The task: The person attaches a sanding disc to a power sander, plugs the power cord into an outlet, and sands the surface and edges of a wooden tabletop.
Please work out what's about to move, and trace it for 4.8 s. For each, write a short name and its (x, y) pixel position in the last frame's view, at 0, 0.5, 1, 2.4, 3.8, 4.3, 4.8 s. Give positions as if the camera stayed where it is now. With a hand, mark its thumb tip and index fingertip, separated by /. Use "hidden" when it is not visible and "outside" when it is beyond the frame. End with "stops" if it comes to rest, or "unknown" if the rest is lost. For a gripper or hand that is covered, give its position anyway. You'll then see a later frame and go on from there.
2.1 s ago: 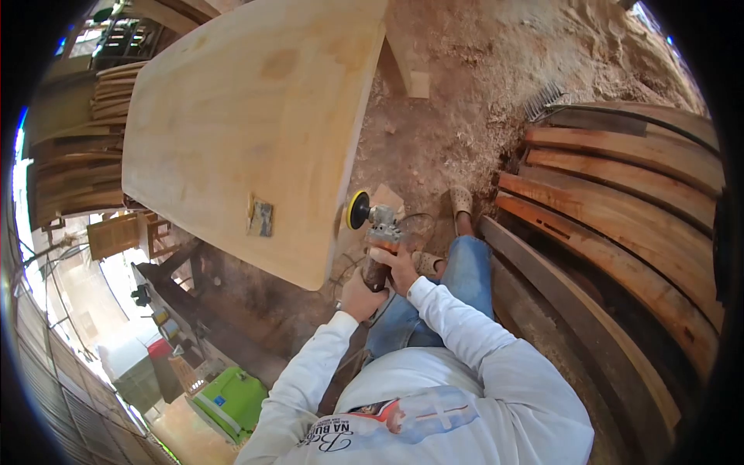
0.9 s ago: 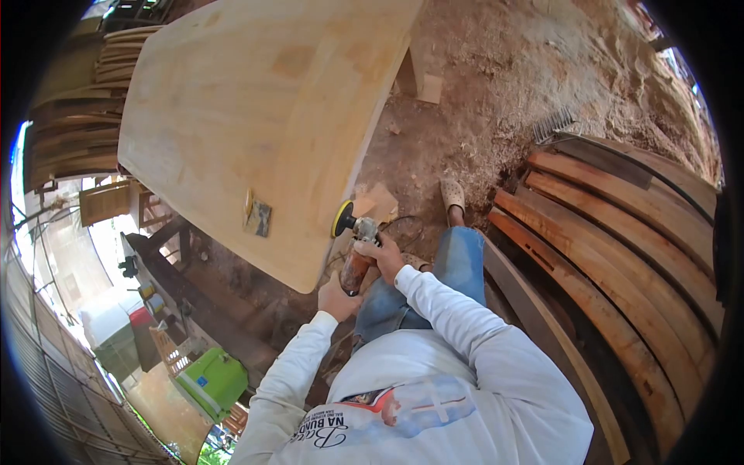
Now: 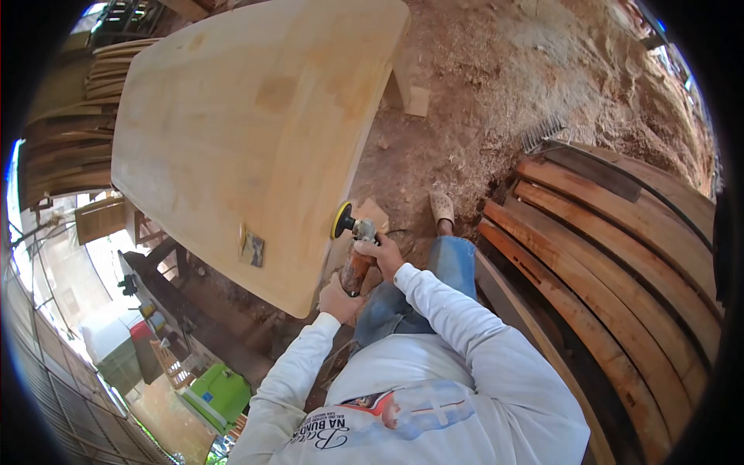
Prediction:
orange power sander with yellow disc: (362, 243) (370, 219) (380, 193) (404, 129) (423, 77) (431, 57) (434, 47)
left hand: (360, 295)/(340, 280) (368, 273)/(348, 261) (377, 251)/(358, 239) (405, 187)/(382, 172) (422, 132)/(403, 120) (432, 111)/(411, 99) (437, 98)/(416, 86)
right hand: (358, 244)/(359, 233) (367, 218)/(368, 209) (378, 187)/(377, 179) (401, 122)/(400, 121) (421, 71)/(417, 70) (429, 49)/(424, 50) (431, 40)/(427, 43)

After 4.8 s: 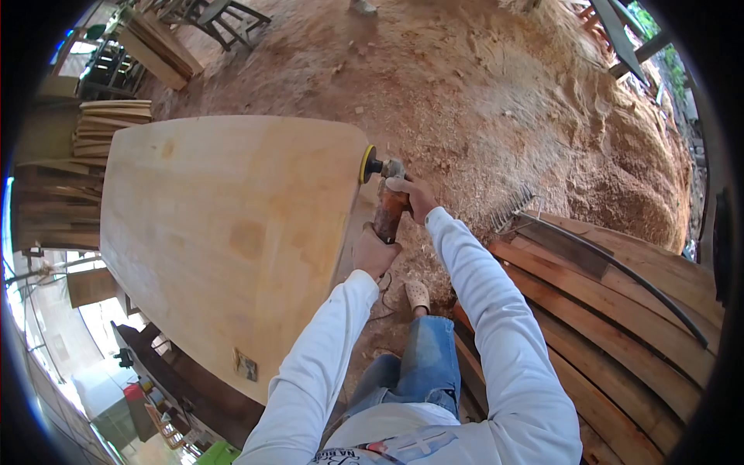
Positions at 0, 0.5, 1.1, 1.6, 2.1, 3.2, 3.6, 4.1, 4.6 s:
orange power sander with yellow disc: (393, 186) (382, 224) (368, 265) (359, 300) (350, 331) (336, 375) (332, 390) (337, 374) (349, 336)
left hand: (396, 247)/(376, 232) (384, 282)/(365, 268) (373, 319)/(354, 306) (364, 347)/(346, 334) (356, 373)/(339, 361) (341, 409)/(327, 398) (338, 423)/(324, 413) (341, 410)/(326, 397) (352, 378)/(336, 364)
right hand: (389, 182)/(386, 178) (378, 224)/(376, 215) (366, 268)/(364, 253) (355, 303)/(355, 290) (346, 336)/(347, 324) (333, 380)/(334, 370) (328, 396)/(332, 382) (333, 379)/(334, 365) (345, 340)/(346, 326)

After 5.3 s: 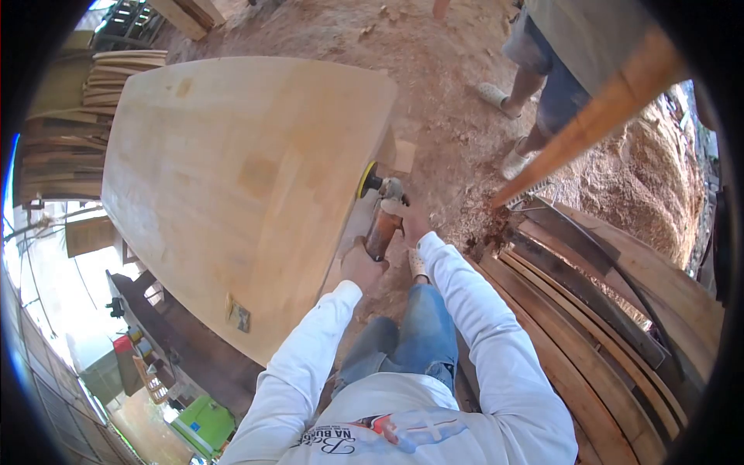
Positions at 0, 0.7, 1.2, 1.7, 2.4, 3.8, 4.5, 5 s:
orange power sander with yellow disc: (389, 203) (428, 131) (432, 122) (440, 107) (401, 184) (311, 386) (318, 397) (308, 393)
left hand: (383, 262)/(366, 244) (443, 192)/(417, 177) (455, 185)/(426, 168) (484, 159)/(455, 145) (407, 250)/(378, 218) (322, 427)/(303, 407) (329, 434)/(311, 416) (324, 431)/(303, 413)
right hand: (386, 202)/(385, 193) (439, 114)/(424, 122) (440, 107)/(426, 118) (438, 87)/(429, 100) (418, 160)/(401, 165) (322, 372)/(313, 375) (329, 383)/(320, 386) (318, 376)/(313, 382)

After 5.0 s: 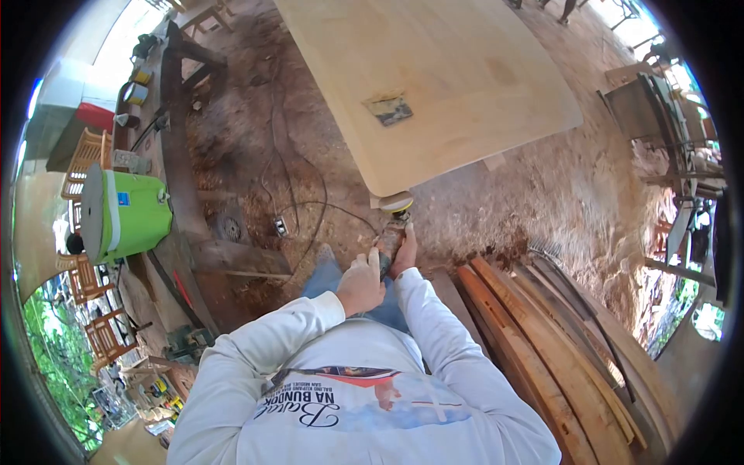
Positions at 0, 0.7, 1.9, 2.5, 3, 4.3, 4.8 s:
orange power sander with yellow disc: (394, 229) (338, 202) (426, 227) (432, 207) (535, 166) (597, 143) (563, 163)
left hand: (383, 285)/(370, 248) (296, 231)/(307, 203) (368, 280)/(360, 263) (303, 281)/(293, 274) (386, 253)/(374, 251) (643, 118)/(625, 127) unknown
right hand: (410, 222)/(391, 226) (354, 209)/(339, 196) (419, 252)/(430, 238) (431, 229)/(442, 217) (538, 186)/(539, 176) (593, 149)/(590, 150) (560, 174)/(560, 170)

